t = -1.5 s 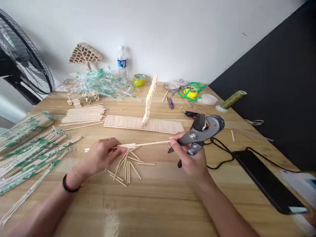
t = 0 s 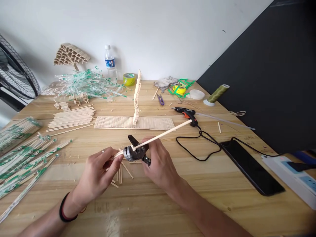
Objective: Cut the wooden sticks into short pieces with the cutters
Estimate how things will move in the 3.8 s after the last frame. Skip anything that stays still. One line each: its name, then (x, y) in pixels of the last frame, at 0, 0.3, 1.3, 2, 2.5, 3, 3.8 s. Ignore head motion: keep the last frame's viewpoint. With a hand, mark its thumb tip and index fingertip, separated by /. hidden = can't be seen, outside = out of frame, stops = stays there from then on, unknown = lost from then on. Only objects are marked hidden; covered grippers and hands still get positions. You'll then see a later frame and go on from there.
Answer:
grey ratchet cutters: (137, 152) (137, 150) (131, 162) (134, 161) (136, 151) (151, 156) (199, 185)
wooden measuring jig with block ends: (106, 160) (107, 162) (99, 151) stops
thin wooden stick: (153, 139) (155, 140) (135, 139) (133, 138) (128, 149) (122, 162) (151, 182)
left hand: (120, 155)/(116, 167) (122, 157)/(118, 168) (127, 166)/(133, 152) (133, 172)/(132, 149) (107, 140)/(111, 137) (122, 169)/(129, 170) (127, 186)/(130, 192)
right hand: (147, 155)/(140, 147) (150, 153)/(143, 152) (136, 167)/(138, 164) (134, 166)/(139, 163) (143, 158)/(143, 157) (151, 159)/(156, 163) (177, 187)/(170, 176)

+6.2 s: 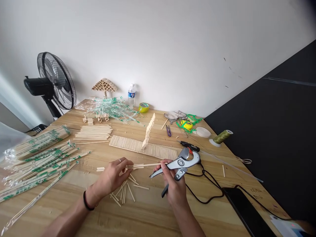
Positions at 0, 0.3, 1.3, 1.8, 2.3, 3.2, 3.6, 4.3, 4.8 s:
grey ratchet cutters: (179, 165) (176, 168) (149, 171) (145, 173) (146, 168) (138, 182) (137, 180) (150, 167) (160, 165)
wooden measuring jig with block ends: (120, 168) (121, 166) (119, 168) (121, 172) (119, 169) (109, 161) stops
thin wooden stick: (147, 165) (145, 166) (143, 166) (146, 169) (144, 162) (135, 168) (134, 164) (134, 169) (142, 171)
left hand: (131, 167)/(133, 166) (132, 167)/(134, 165) (129, 168)/(129, 171) (131, 171)/(132, 174) (131, 166)/(129, 170) (137, 178)/(143, 169) (136, 175)/(141, 167) (131, 166)/(135, 168) (123, 158)/(126, 154)
right hand: (163, 162)/(162, 162) (158, 165)/(157, 165) (153, 175)/(149, 163) (151, 174)/(147, 165) (150, 174)/(149, 175) (138, 185)/(141, 185) (138, 182)/(141, 184) (144, 172)/(145, 175) (148, 168)/(146, 172)

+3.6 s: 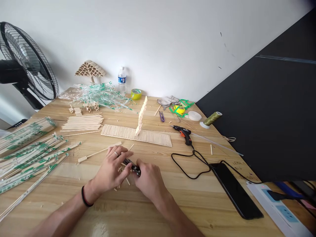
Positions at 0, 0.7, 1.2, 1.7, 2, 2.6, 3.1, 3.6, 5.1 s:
grey ratchet cutters: (131, 167) (144, 154) (153, 151) (160, 150) (160, 150) (155, 153) (157, 152) (162, 150) (158, 149)
wooden measuring jig with block ends: (100, 152) (100, 152) (100, 152) (113, 156) (119, 160) (118, 162) (116, 158) (96, 145) (84, 134)
thin wooden stick: (128, 152) (127, 157) (136, 158) (140, 153) (136, 156) (136, 158) (133, 154) hidden hidden
left hand: (130, 162)/(134, 155) (124, 154)/(129, 156) (116, 148)/(119, 143) (121, 151)/(123, 155) (127, 158)/(131, 159) (129, 159)/(130, 161) (126, 157)/(128, 159) (109, 145)/(109, 141) (95, 134)/(97, 133)
right hand: (133, 169)/(136, 170) (138, 158)/(139, 162) (141, 155)/(140, 159) (147, 150)/(144, 154) (146, 152)/(144, 156) (141, 156)/(145, 157) (144, 156)/(145, 155) (149, 151)/(149, 155) (149, 151)/(147, 156)

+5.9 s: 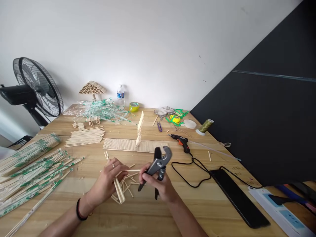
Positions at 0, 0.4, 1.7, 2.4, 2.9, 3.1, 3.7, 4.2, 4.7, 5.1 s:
grey ratchet cutters: (157, 166) (175, 160) (176, 153) (176, 158) (174, 158) (167, 162) (145, 181) (143, 179) (141, 176) (141, 176)
wooden measuring jig with block ends: (115, 179) (112, 181) (116, 170) (117, 173) (114, 169) (113, 169) (121, 179) (118, 180) (114, 179) (115, 179)
thin wooden stick: (132, 171) (136, 166) (146, 157) (145, 158) (143, 155) (143, 153) (158, 169) (156, 166) (153, 162) (152, 165)
left hand: (124, 172)/(130, 172) (122, 172)/(127, 171) (122, 170)/(125, 172) (124, 171)/(127, 170) (120, 170)/(126, 168) (118, 168)/(123, 165) (124, 181)/(130, 177) (121, 182)/(130, 177) (118, 179)/(128, 175) (122, 177)/(127, 172)
right hand: (143, 175)/(141, 174) (159, 164)/(155, 162) (161, 156)/(163, 155) (160, 158)/(160, 157) (162, 159)/(156, 157) (156, 161)/(154, 156) (148, 175)/(143, 164) (148, 178)/(142, 165) (147, 180)/(143, 170) (149, 177)/(145, 172)

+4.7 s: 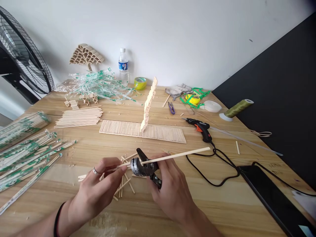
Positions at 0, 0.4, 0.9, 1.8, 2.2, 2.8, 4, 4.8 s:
grey ratchet cutters: (145, 168) (144, 167) (144, 173) (151, 163) (144, 166) (137, 180) (149, 170) (157, 164)
wooden measuring jig with block ends: (108, 172) (108, 173) (107, 179) (104, 166) (104, 151) (104, 151) (104, 151) (109, 164)
thin wooden stick: (167, 157) (163, 161) (166, 163) (158, 147) (149, 146) (139, 155) (145, 167) (142, 162)
left hand: (114, 172)/(126, 169) (118, 170)/(125, 165) (120, 176)/(127, 174) (119, 162)/(123, 162) (115, 163)/(123, 142) (134, 185)/(142, 168) (113, 155)/(121, 153) (120, 163)/(125, 161)
right hand: (152, 172)/(148, 161) (156, 170)/(150, 163) (154, 171)/(146, 159) (156, 167)/(158, 168) (153, 176)/(151, 173) (142, 188)/(141, 180) (150, 176)/(144, 152) (151, 168)/(150, 141)

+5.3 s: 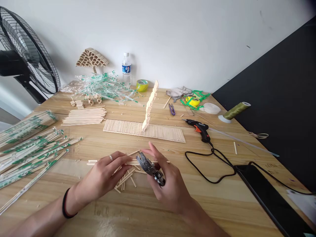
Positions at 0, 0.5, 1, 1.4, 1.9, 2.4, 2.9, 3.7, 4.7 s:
grey ratchet cutters: (150, 169) (154, 165) (148, 168) (150, 171) (166, 156) (148, 164) (146, 168) (146, 168) (148, 160)
wooden measuring jig with block ends: (116, 163) (114, 161) (114, 161) (110, 158) (110, 159) (113, 167) (115, 168) (113, 173) (114, 172)
thin wooden stick: (147, 163) (148, 160) (146, 161) (136, 152) (139, 152) (146, 164) (149, 163) (150, 164) (146, 154)
left hand: (127, 165)/(134, 161) (127, 164)/(132, 159) (126, 161)/(130, 159) (122, 155)/(123, 156) (119, 157)/(118, 160) (122, 165)/(124, 167) (123, 166)/(128, 167) (121, 172)/(135, 174) (124, 169)/(142, 163)
right hand: (151, 172)/(150, 142) (153, 168)/(150, 142) (153, 171)/(148, 143) (158, 169)/(151, 144) (167, 159)/(164, 152) (158, 165)/(153, 154) (155, 166)/(150, 155) (156, 165)/(151, 155) (154, 165)/(154, 167)

